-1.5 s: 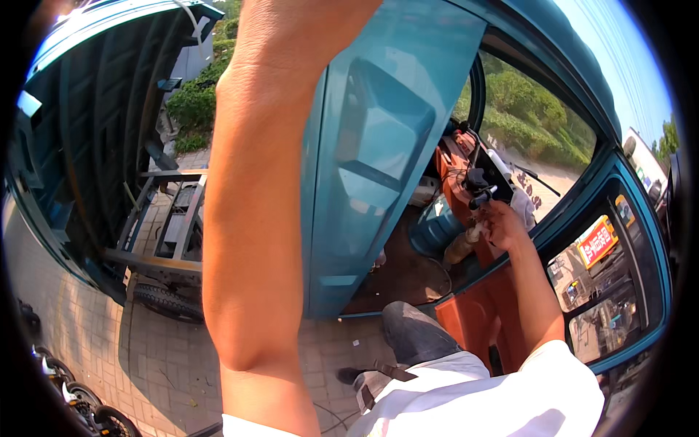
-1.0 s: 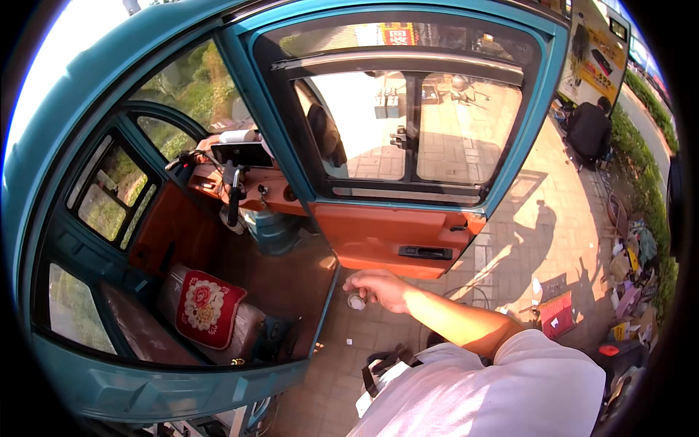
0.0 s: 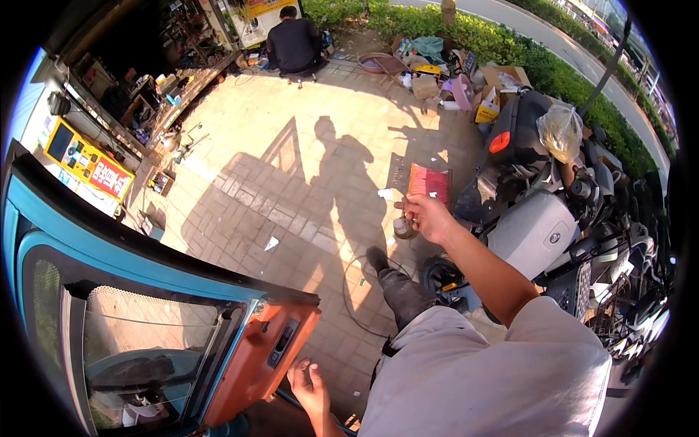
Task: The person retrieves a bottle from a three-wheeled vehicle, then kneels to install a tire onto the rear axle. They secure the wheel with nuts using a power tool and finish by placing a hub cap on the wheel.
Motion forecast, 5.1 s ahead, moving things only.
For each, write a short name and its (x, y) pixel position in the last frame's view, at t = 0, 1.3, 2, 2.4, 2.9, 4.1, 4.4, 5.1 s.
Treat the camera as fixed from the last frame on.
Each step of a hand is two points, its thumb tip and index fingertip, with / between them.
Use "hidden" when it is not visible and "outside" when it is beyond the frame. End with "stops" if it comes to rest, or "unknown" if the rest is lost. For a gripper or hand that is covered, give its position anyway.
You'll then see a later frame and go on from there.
plastic bottle of brownish liquid: (404, 226) (173, 151) (109, 228) (86, 269) (83, 323) outside hidden hidden
left hand: (313, 366)/(309, 363) (204, 156)/(191, 160) (133, 231)/(133, 245) (106, 267)/(107, 279) (100, 321)/(104, 332) outside outside unknown
right hand: (408, 197)/(402, 201) (177, 111)/(172, 127) (133, 199)/(133, 202) (155, 190)/(157, 189) (110, 276)/(111, 275) outside unknown

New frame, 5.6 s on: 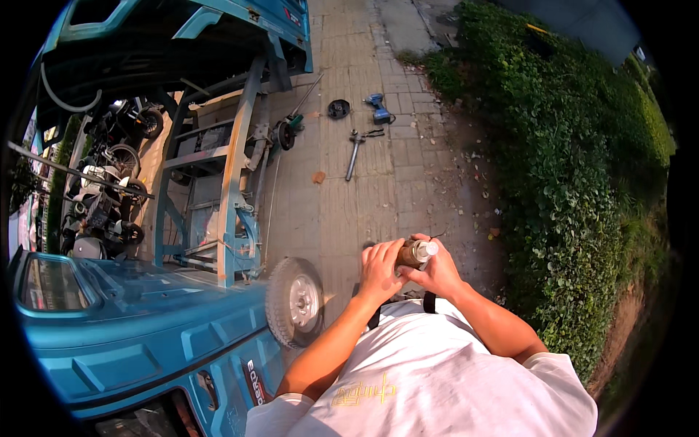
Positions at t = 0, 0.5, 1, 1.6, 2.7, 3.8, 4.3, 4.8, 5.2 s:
plastic bottle of brownish liquid: (413, 255) (436, 89) (413, 89) (414, 118) (405, 117) stops
left hand: (408, 271)/(401, 241) (315, 210)/(305, 211) (305, 172)/(300, 176) (319, 184)/(315, 184) (263, 183)/(255, 183) (263, 191)/(258, 194) (264, 187)/(260, 191) (271, 183)/(260, 182) (276, 299)/(274, 305)
right hand: (404, 272)/(415, 241) (435, 104)/(447, 100) (414, 98)/(424, 96) (416, 115)/(424, 114) (380, 122)/(382, 120) (329, 160)/(324, 159) (329, 159)/(323, 158) (333, 159)/(326, 158) (334, 163)/(328, 162)

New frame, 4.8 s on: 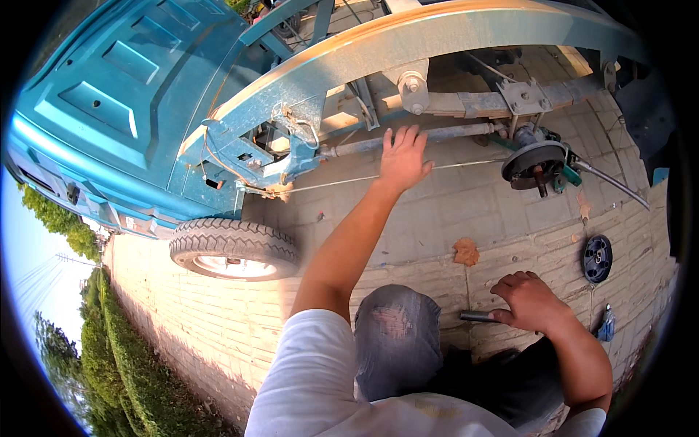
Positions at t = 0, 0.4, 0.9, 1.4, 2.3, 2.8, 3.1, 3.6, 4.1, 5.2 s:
wheel with black tire and silver rim: (234, 251) (241, 254) (245, 259) (283, 251) (394, 245) (507, 251) (537, 229) (550, 209) (543, 217) (545, 186)
left hand: (427, 160)/(419, 136) (202, 239)/(198, 237) (188, 241)/(182, 237) (237, 246)/(216, 225) (322, 233)/(314, 171) (390, 257)/(380, 166) (461, 243)/(438, 138) (428, 148)/(426, 143) (413, 198)/(432, 202) (409, 179)/(422, 176)
right hand: (493, 317)/(498, 294) (488, 312)/(492, 292) (480, 311)/(487, 294) (475, 310)/(481, 292) (512, 302)/(516, 267) (570, 220)/(561, 186) (611, 193)/(597, 182) (623, 209)/(603, 204) (621, 224)/(610, 216) (628, 194)/(614, 191)

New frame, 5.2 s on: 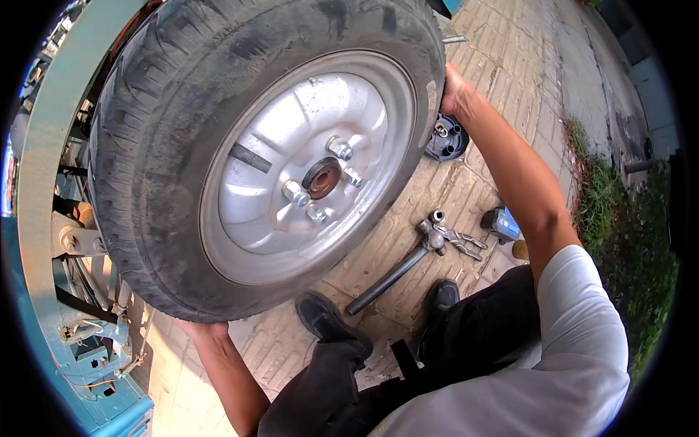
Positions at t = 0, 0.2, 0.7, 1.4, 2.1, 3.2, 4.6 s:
wheel with black tire and silver rim: (284, 158) (267, 164) (257, 165) (249, 155) (249, 170) (249, 170) (237, 161)
small metal axle key: hidden hidden hidden hidden hidden (339, 252) (281, 168)
left hand: (164, 291)/(178, 266) (145, 289)/(159, 266) (147, 294)/(157, 268) (149, 290)/(162, 264) (204, 323)/(203, 322) (262, 306)/(263, 303) (225, 293)/(196, 275)
right hand: (421, 52)/(399, 65) (395, 52)/(376, 66) (388, 52)/(362, 62) (372, 34)/(353, 44) (398, 54)/(382, 67) (345, 259)/(337, 251) (290, 171)/(291, 177)

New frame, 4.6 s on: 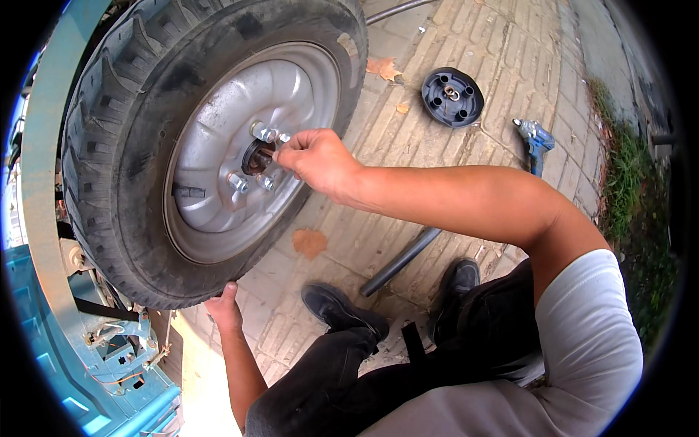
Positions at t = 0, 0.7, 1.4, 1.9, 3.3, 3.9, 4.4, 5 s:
wheel with black tire and silver rim: (229, 151) (225, 150) (225, 147) (225, 147) (226, 152) (244, 120) stops
hammer with gray handle: (404, 257) (404, 257) (404, 257) (404, 257) (409, 253) (342, 176) (342, 161) (281, 199)
left hand: (231, 283)/(207, 266) (220, 288)/(191, 271) (216, 289)/(182, 270) (188, 297)/(171, 278) (186, 306)/(157, 278) (174, 290)/(133, 265) (164, 282)/(126, 248) (312, 365)/(288, 300)
right hand: (275, 157)/(280, 162) (275, 158)/(280, 163) (275, 158)/(293, 157) (274, 159)/(298, 153) (419, 229)/(426, 240) (315, 190)/(316, 165) (294, 173)/(303, 149) (258, 208)/(265, 204)

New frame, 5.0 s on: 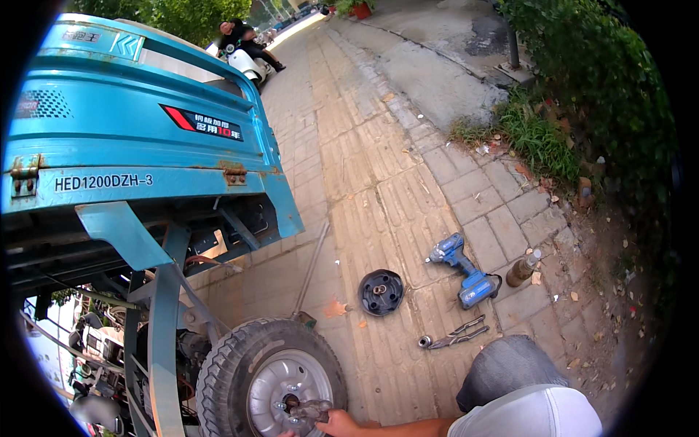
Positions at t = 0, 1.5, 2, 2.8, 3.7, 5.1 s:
hammer with gray handle: (319, 414) (321, 409) (318, 407) (312, 408) (397, 394) (397, 394)
short metal socket: (425, 342) (425, 342) (425, 342) (425, 342) (425, 342) (411, 313)
left hand: outside outside/(335, 423) (345, 436)/(333, 417) (337, 417)/(328, 405) (353, 421)/(339, 404) (372, 429)/(361, 407)
right hand: (316, 423)/(322, 420) (317, 417)/(324, 417) (317, 417)/(319, 415) (307, 415)/(310, 412) (341, 397)/(355, 383) (407, 317)/(409, 309)

